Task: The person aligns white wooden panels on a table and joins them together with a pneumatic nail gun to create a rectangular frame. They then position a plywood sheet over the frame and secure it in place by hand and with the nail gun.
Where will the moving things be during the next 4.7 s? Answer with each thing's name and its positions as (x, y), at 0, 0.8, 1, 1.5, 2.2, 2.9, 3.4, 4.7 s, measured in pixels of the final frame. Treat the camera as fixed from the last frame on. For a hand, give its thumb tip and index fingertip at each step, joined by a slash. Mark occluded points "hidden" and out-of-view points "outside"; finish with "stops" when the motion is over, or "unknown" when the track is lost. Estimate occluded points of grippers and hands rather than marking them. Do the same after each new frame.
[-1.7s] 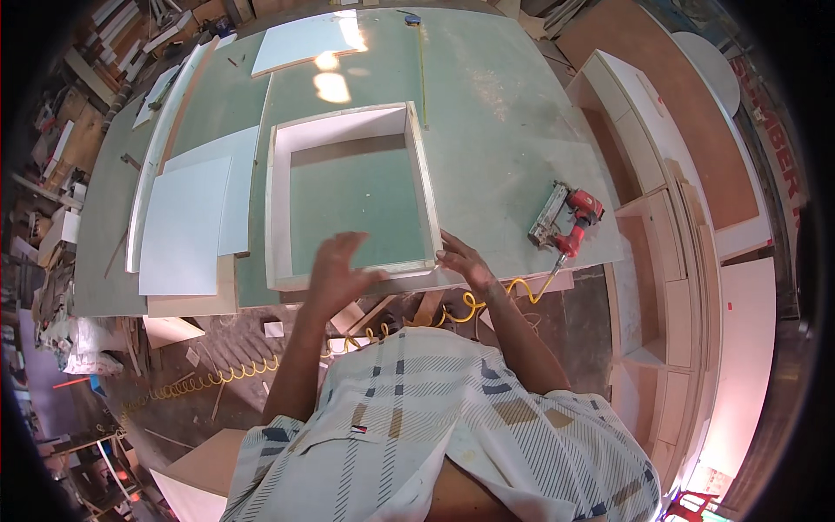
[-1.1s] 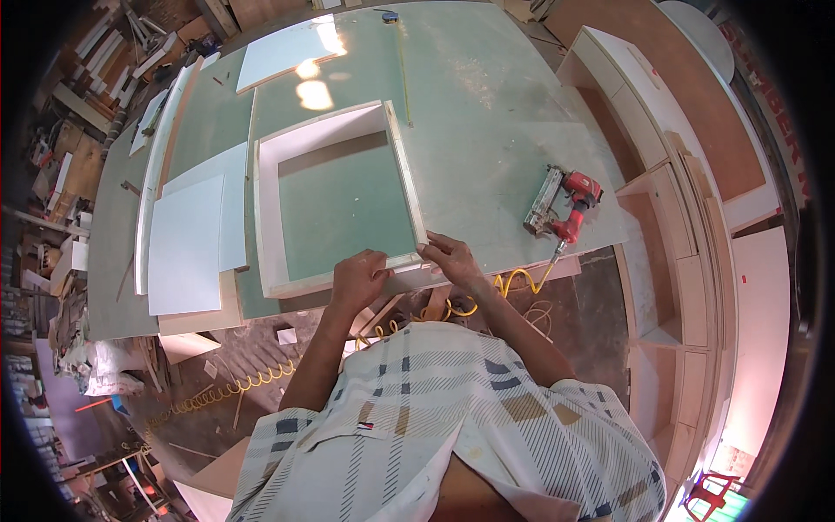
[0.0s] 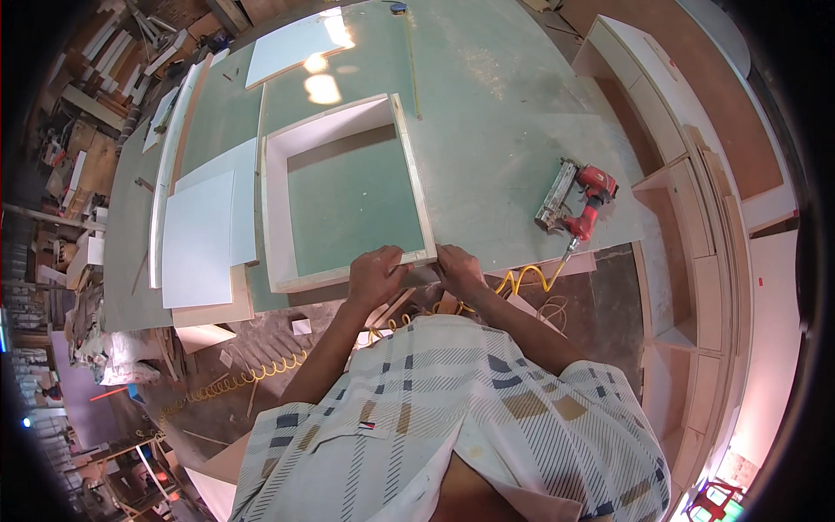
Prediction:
white rectangular wooden frame: (346, 192) (345, 190) (345, 191) (352, 187) (361, 187) stops
red pneumatic nail gun: (578, 198) (578, 198) (578, 198) (576, 199) (515, 259) (492, 270) (492, 269) (487, 277)
left hand: (412, 263)/(399, 250) (433, 263)/(434, 226) (430, 262)/(433, 228) (424, 261)/(432, 227) (424, 262)/(430, 229) (423, 262)/(430, 229) (425, 264)/(428, 227) (420, 265)/(422, 225)
right hand: (434, 262)/(432, 242) (433, 265)/(431, 243) (495, 232)/(502, 220) (580, 202)/(591, 207) (517, 262)/(516, 252) (490, 284)/(486, 277) (492, 282)/(486, 274) (485, 284)/(480, 276)

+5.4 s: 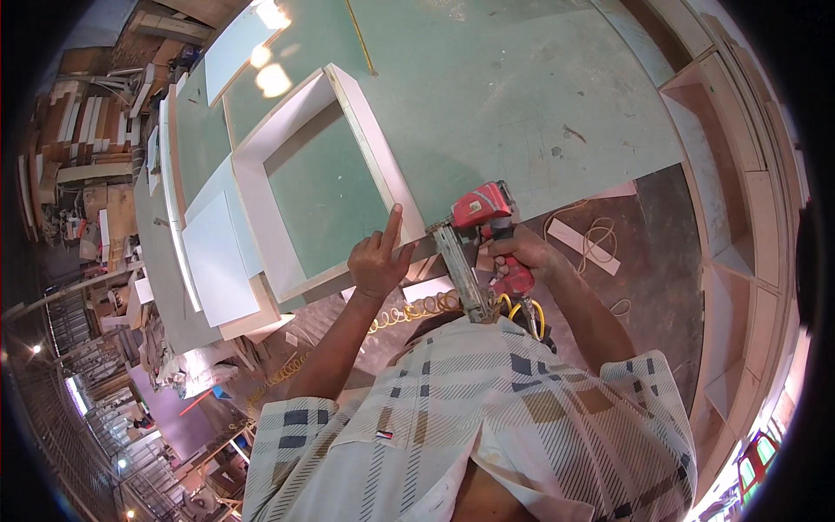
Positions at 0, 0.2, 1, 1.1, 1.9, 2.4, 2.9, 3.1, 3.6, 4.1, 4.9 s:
white rectangular wooden frame: (322, 183) (322, 181) (322, 180) (322, 181) (324, 182) (323, 179) (312, 190) (308, 198) (320, 190) (333, 185) (322, 189)
red pneumatic nail gun: (480, 244) (480, 243) (480, 242) (479, 242) (478, 243) (479, 239) (529, 156) (538, 140) stops
left hand: (415, 239)/(398, 202) (414, 239)/(399, 201) (416, 238)/(398, 200) (415, 238)/(398, 201) (409, 242)/(398, 200) (410, 241)/(397, 199) (417, 248)/(396, 207) (418, 264)/(393, 214) (328, 92)/(315, 69) (347, 78)/(352, 64) (368, 87)/(345, 74)
right hand: (485, 247)/(480, 239) (486, 247)/(482, 238) (487, 251)/(482, 241) (487, 251)/(482, 241) (488, 255)/(486, 249) (489, 252)/(484, 244) (531, 155)/(530, 140) (550, 128)/(556, 118) (383, 188)/(389, 133) (391, 186)/(399, 130) (384, 195)/(397, 139)

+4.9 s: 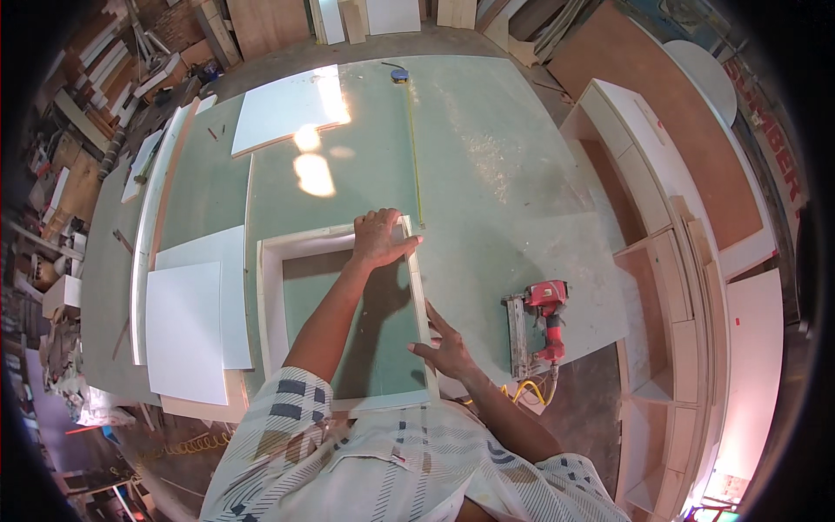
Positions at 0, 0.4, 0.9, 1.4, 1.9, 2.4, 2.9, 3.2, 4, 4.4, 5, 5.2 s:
red pneumatic nail gun: (538, 325) (537, 321) (529, 330) (475, 244) (457, 247) (456, 247) (462, 251) (462, 271) (451, 262) stops
left hand: (418, 240)/(397, 214) (415, 239)/(397, 218) (414, 242)/(398, 219) (411, 246)/(396, 221) (412, 247)/(396, 223) (412, 250)/(396, 224) (401, 247)/(392, 224) (381, 246)/(386, 236) (385, 246)/(387, 240) (387, 247)/(393, 241) (395, 244)/(396, 234) (399, 243)/(396, 228)
right hand: (410, 345)/(430, 297) (525, 312)/(549, 294) (534, 338)/(539, 320) (480, 248)/(475, 241) (461, 254)/(456, 249) (459, 254)/(453, 246) (464, 255)/(460, 249) (465, 275)/(461, 267) (453, 267)/(449, 259) stops

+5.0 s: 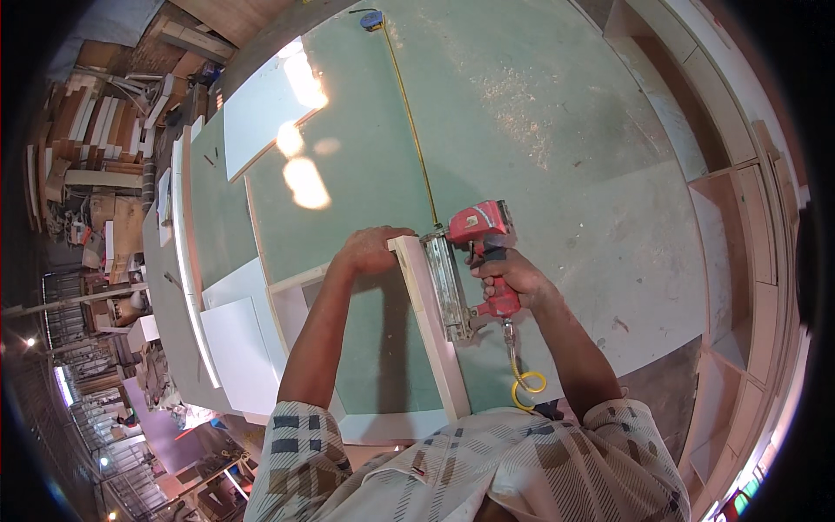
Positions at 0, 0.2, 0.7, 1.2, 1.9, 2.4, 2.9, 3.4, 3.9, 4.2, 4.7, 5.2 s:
white rectangular wooden frame: (367, 345) (367, 344) (368, 344) (368, 345) (368, 343) (371, 342) (367, 354) (360, 364) (297, 429) (328, 365) (363, 385) (409, 322)
red pneumatic nail gun: (471, 264) (472, 262) (470, 263) (468, 263) (466, 264) (468, 263) (584, 290) (602, 269) (608, 283) stops
left hand: (408, 253)/(413, 232) (412, 252)/(411, 225) (412, 248)/(405, 218) (412, 251)/(403, 217) (411, 250)/(404, 215) (414, 247)/(406, 215) (411, 279)/(377, 252) (477, 385)/(450, 361) (331, 447)/(340, 420) (276, 404)/(289, 394) (313, 409)/(321, 387) outside
right hand: (475, 269)/(473, 258) (476, 269)/(473, 258) (477, 271)/(474, 259) (477, 272)/(474, 261) (476, 277)/(473, 266) (476, 276)/(470, 263) (589, 288)/(590, 278) (622, 276)/(631, 283) (474, 341)/(478, 327) (448, 357)/(456, 344) (510, 336)/(532, 329) (510, 332)/(532, 318)

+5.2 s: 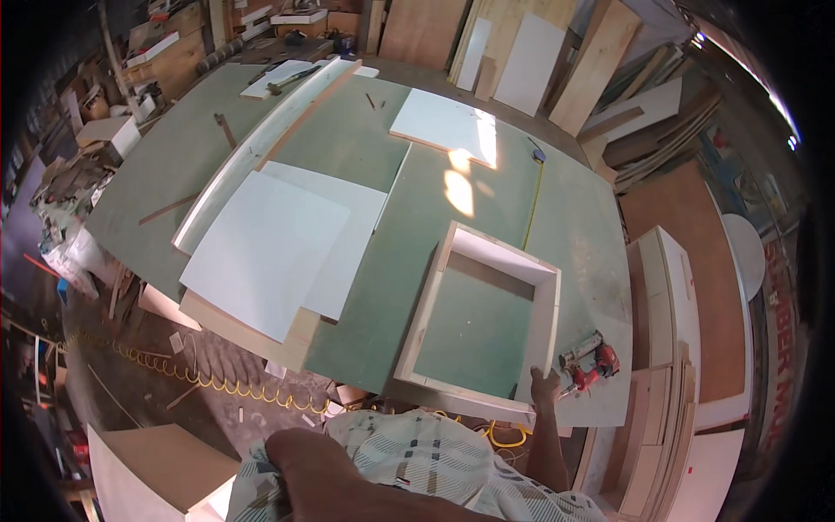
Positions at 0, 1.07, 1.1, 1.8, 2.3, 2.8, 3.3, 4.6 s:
white rectangular wooden frame: (483, 324) (481, 320) (481, 320) (500, 411) (500, 411) (500, 411) (500, 411) (482, 407)
plywood sheet with one white face: (265, 252) (302, 223) (319, 216) (599, 345) (510, 290) (494, 316) stops
left hand: outside (301, 256)/(307, 256) (310, 258)/(317, 256) (499, 379)/(535, 386) (393, 334)/(411, 345) (407, 353)/(402, 351) (402, 359)/(394, 350) (393, 362)/(400, 341)
right hand: (536, 366)/(543, 367) (534, 361)/(546, 358) (536, 358)/(549, 356) (560, 360)/(542, 325) (565, 341)/(557, 336) (544, 350)/(556, 347) (539, 355)/(554, 351) (531, 402)/(535, 392)

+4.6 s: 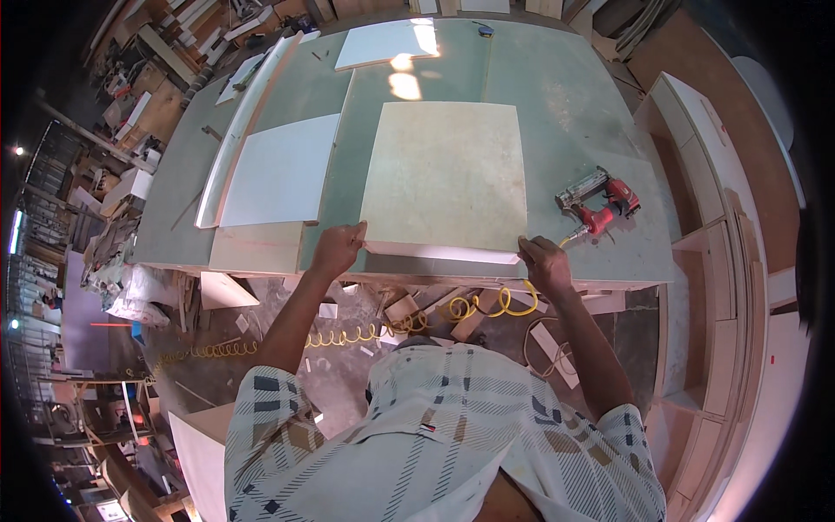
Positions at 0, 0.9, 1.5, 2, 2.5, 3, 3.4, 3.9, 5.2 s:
white rectangular wooden frame: (441, 252) (484, 253) (520, 213) (529, 187) hidden hidden hidden hidden (407, 248)
red pneumatic nail gun: (598, 204) (598, 204) (602, 200) (604, 210) (612, 287) (565, 290) (548, 275) (539, 264) (521, 269)
plywood sheet with one white face: (446, 175) (452, 174) (470, 170) (475, 166) (455, 171) (448, 174) (450, 175) (448, 176) (419, 172)
left hand: (363, 239)/(365, 219) (466, 265)/(473, 226) (513, 259)/(504, 238) (508, 262)/(528, 238) (516, 256)/(527, 247) (522, 257)/(534, 245) (523, 258)/(534, 246) (522, 257)/(533, 246) (368, 241)/(370, 224)
right hand: (524, 251)/(522, 237) (576, 275)/(595, 257) (594, 212)/(609, 225) (599, 213)/(598, 221) (598, 307)/(609, 298) (562, 321)/(577, 315) (552, 305)/(562, 302) (546, 299)/(555, 297) (547, 287)/(553, 278)

